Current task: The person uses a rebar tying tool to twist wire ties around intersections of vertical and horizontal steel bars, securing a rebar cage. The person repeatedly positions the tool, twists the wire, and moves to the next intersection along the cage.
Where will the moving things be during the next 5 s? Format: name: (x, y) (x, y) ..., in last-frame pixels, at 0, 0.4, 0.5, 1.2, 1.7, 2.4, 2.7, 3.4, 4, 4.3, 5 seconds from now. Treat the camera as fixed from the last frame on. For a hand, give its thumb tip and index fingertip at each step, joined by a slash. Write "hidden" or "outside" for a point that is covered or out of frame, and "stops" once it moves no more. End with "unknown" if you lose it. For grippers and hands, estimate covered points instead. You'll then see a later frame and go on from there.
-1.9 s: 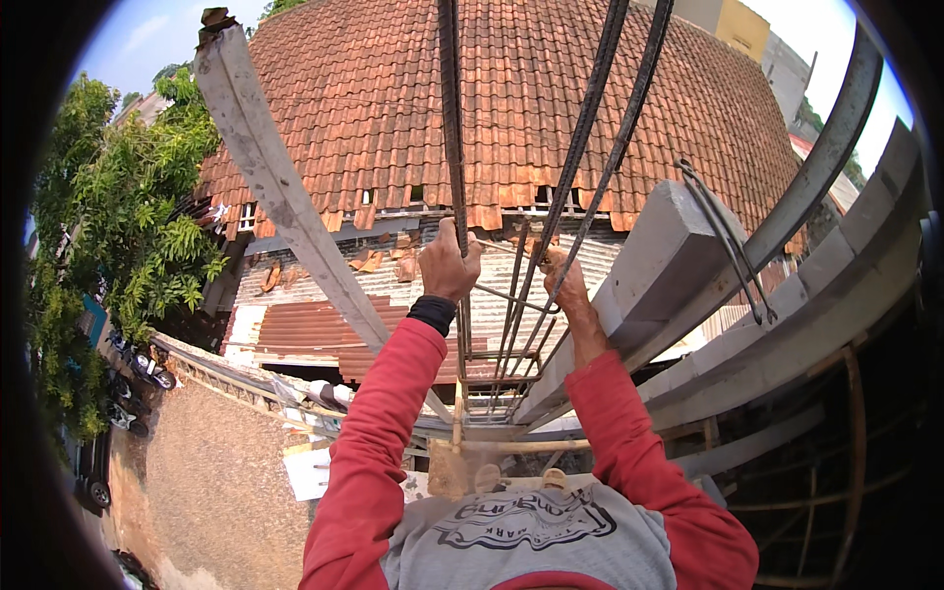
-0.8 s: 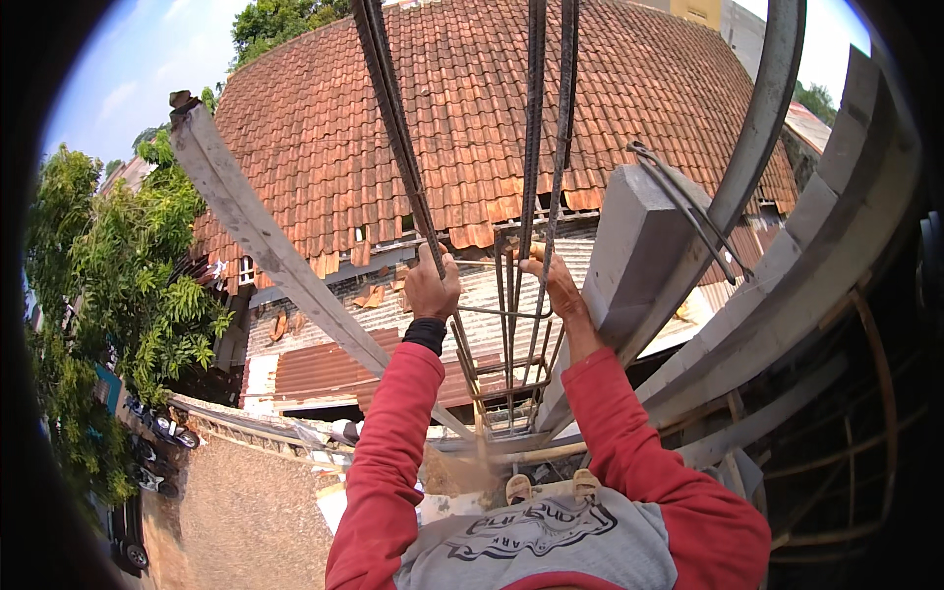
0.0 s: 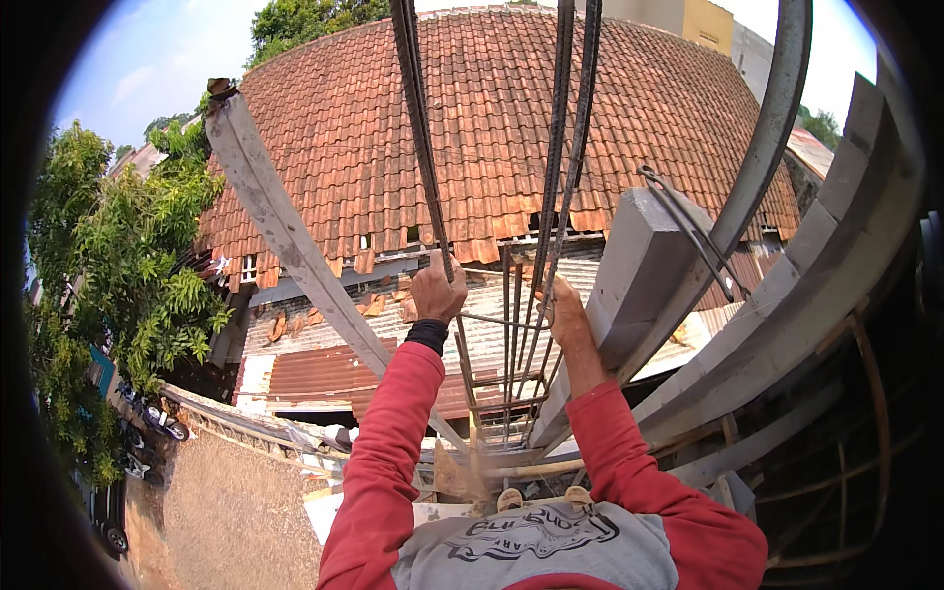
rectangular steel rebar stirrup: (504, 299) (503, 294) (504, 293) stops
left hand: (456, 263)/(445, 261) (456, 260)/(446, 259) (456, 261)/(446, 260) (456, 261)/(447, 262) (457, 263)/(445, 262) (456, 264)/(445, 262) (456, 265)/(448, 261) (469, 318)/(444, 281) (476, 317)/(455, 281) stops
right hand: (550, 272)/(539, 276) (550, 283)/(544, 271) (545, 281)/(543, 267) (554, 268)/(548, 255) (569, 264)/(553, 261) (559, 272)/(549, 251) (559, 261)/(547, 245) (576, 265)/(552, 244) (556, 293)/(555, 251) (534, 306)/(549, 257) (521, 306)/(544, 268)

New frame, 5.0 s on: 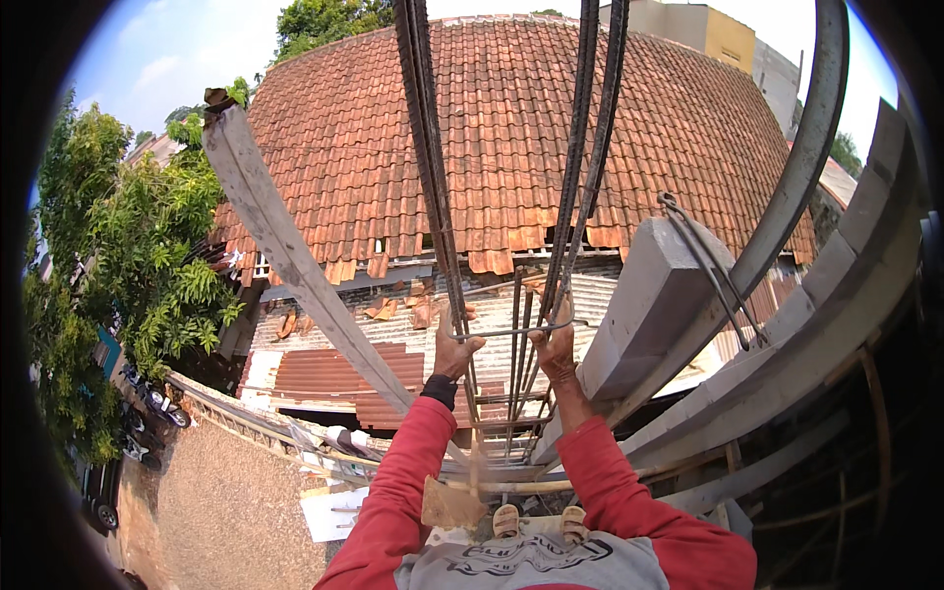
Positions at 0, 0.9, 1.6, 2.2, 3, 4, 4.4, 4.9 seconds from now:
rectangular steel rebar stirrup: (512, 308) (513, 301) (511, 302) (511, 305) (514, 304) (503, 271) (505, 257) (508, 260)
left hand: (486, 343)/(467, 306) (487, 335)/(463, 298) (487, 335)/(454, 285) (493, 338)/(465, 293) (480, 321)/(466, 308) (482, 316)/(466, 315) (465, 330)/(461, 317) (480, 327)/(462, 310)
right hand: (529, 331)/(556, 291) (520, 322)/(551, 296) (527, 323)/(548, 296) (531, 336)/(564, 280) (498, 302)/(491, 286) (485, 289)/(495, 238) (487, 268)/(491, 231) (484, 261)/(489, 234)

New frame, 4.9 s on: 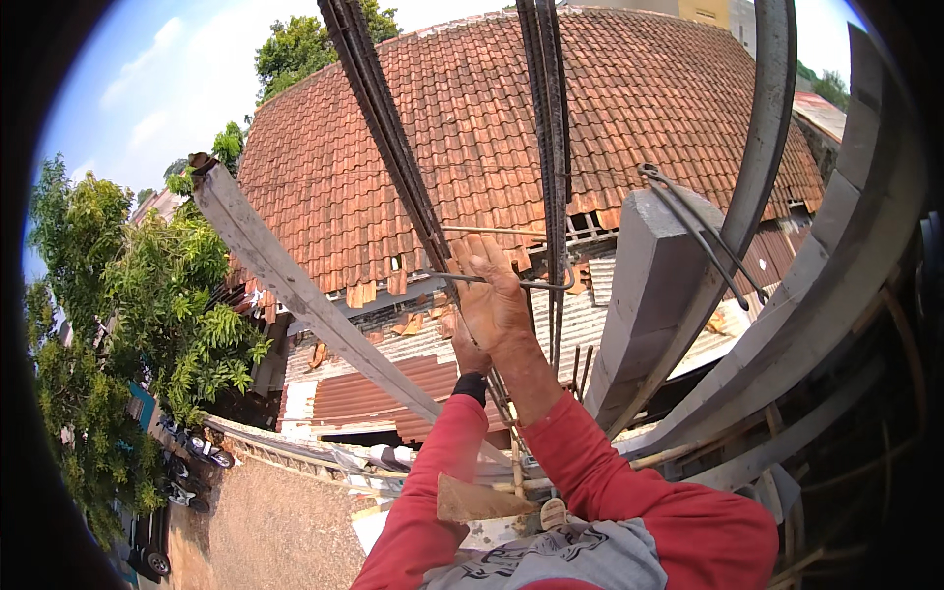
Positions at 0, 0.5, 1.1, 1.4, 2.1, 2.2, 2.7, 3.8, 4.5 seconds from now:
rectangular steel rebar stirrup: (503, 258) (497, 253) (503, 257) (496, 251) (485, 209) (485, 210) (493, 216) (489, 191) (490, 188)
left hand: (495, 327)/(475, 313) (417, 337)/(425, 346) (500, 287)/(496, 248) (493, 282)/(496, 227) (487, 247)/(482, 184) (485, 248)/(480, 183) (491, 261)/(480, 191) (464, 220)/(471, 174) (467, 220)/(486, 158)
right hand: (477, 263)/(483, 236) (485, 271)/(480, 243) (533, 316)/(571, 273) (527, 302)/(549, 263) (532, 287)/(543, 274) (529, 291)/(545, 266) (444, 325)/(472, 269) (440, 291)/(443, 274) (517, 238)/(540, 217)

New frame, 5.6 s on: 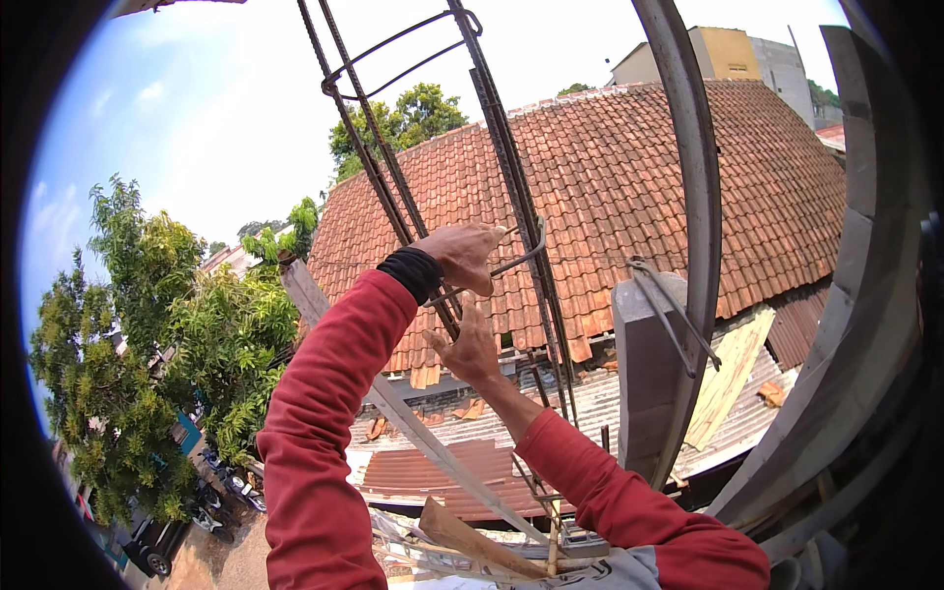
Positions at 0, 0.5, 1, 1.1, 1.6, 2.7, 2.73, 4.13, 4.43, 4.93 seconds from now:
rectangular steel rebar stirrup: (484, 258) (489, 243) (489, 248) (491, 247) (495, 246) (498, 247) (498, 248) (518, 227) (519, 216) (502, 199)
left hand: (477, 289)/(495, 232) (475, 275)/(497, 224) (483, 278)/(502, 222) (482, 278)/(501, 223) (488, 277)/(498, 222) (476, 279)/(496, 227) (476, 282)/(495, 230) (501, 283)/(483, 226) (465, 229)/(444, 231) (273, 438)/(317, 438)
right hand: (438, 335)/(469, 299) (454, 332)/(463, 313) (439, 339)/(462, 313) (441, 366)/(469, 327) (524, 293)/(548, 268) (483, 339)/(518, 294) (458, 355)/(493, 303) (455, 349)/(489, 309) (551, 378)/(540, 369) (588, 425)/(577, 425)

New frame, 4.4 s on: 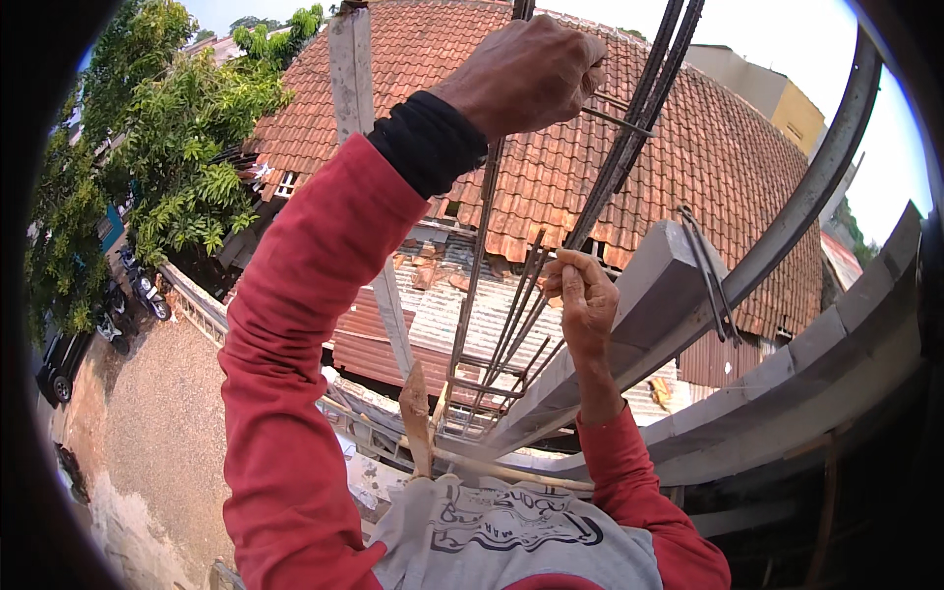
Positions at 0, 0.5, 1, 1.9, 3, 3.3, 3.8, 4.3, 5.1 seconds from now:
left hand: (611, 83)/(578, 70) (253, 228)/(317, 243) (337, 566)/(358, 510) (479, 488)/(476, 489) (467, 567)/(465, 567) (467, 560)/(463, 558) (466, 568)/(464, 568) (465, 565)/(465, 565) (457, 571)/(463, 572)
right hand: (566, 269)/(558, 255) (563, 331)/(551, 326) (533, 371)/(521, 368) (525, 423)/(521, 409) (500, 388)/(500, 373) (498, 387)/(507, 372) (500, 383)/(502, 373) (482, 379)/(480, 371) (478, 366)/(470, 349)

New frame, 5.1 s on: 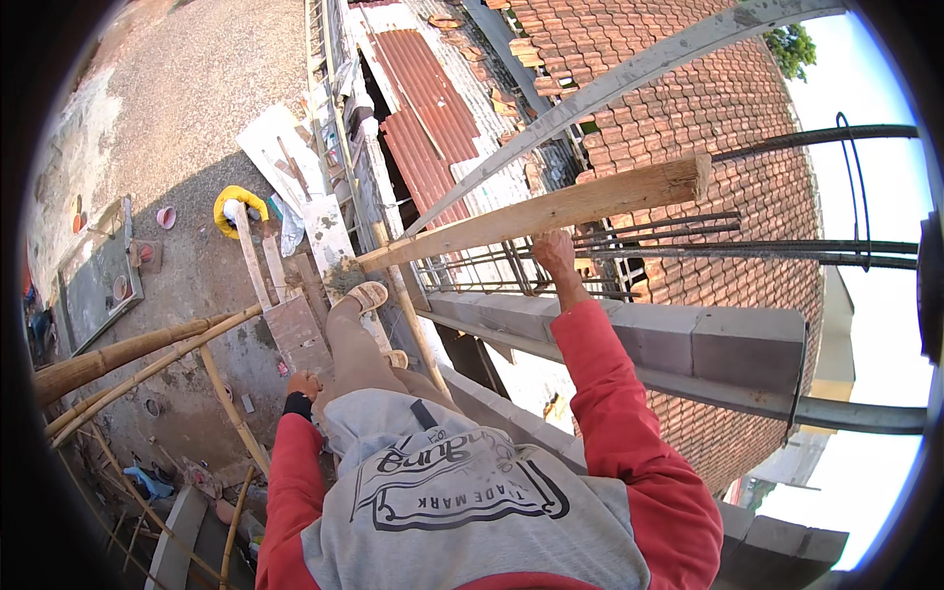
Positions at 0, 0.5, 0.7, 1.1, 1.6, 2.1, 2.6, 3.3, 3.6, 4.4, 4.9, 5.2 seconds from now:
rectangular steel rebar stirrup: (854, 189) (854, 189) (854, 189) (854, 189) (854, 189) (852, 195) (853, 192) (855, 190) (856, 194) (850, 173) (861, 160) (871, 194)
left hand: (314, 376)/(316, 381) (312, 357)/(305, 356) (313, 352)/(305, 343) (346, 293)/(342, 288) (740, 263)/(738, 267) (868, 190)/(832, 176) (865, 189)/(857, 196) (860, 189)/(864, 203) (861, 196)/(859, 204) (858, 199)/(856, 208) (869, 199)/(863, 208) (881, 203)/(873, 208)
right hand: (535, 236)/(543, 218) (583, 206)/(616, 169) (620, 196)/(657, 166) (621, 202)/(648, 175) (889, 263)/(893, 240) unknown

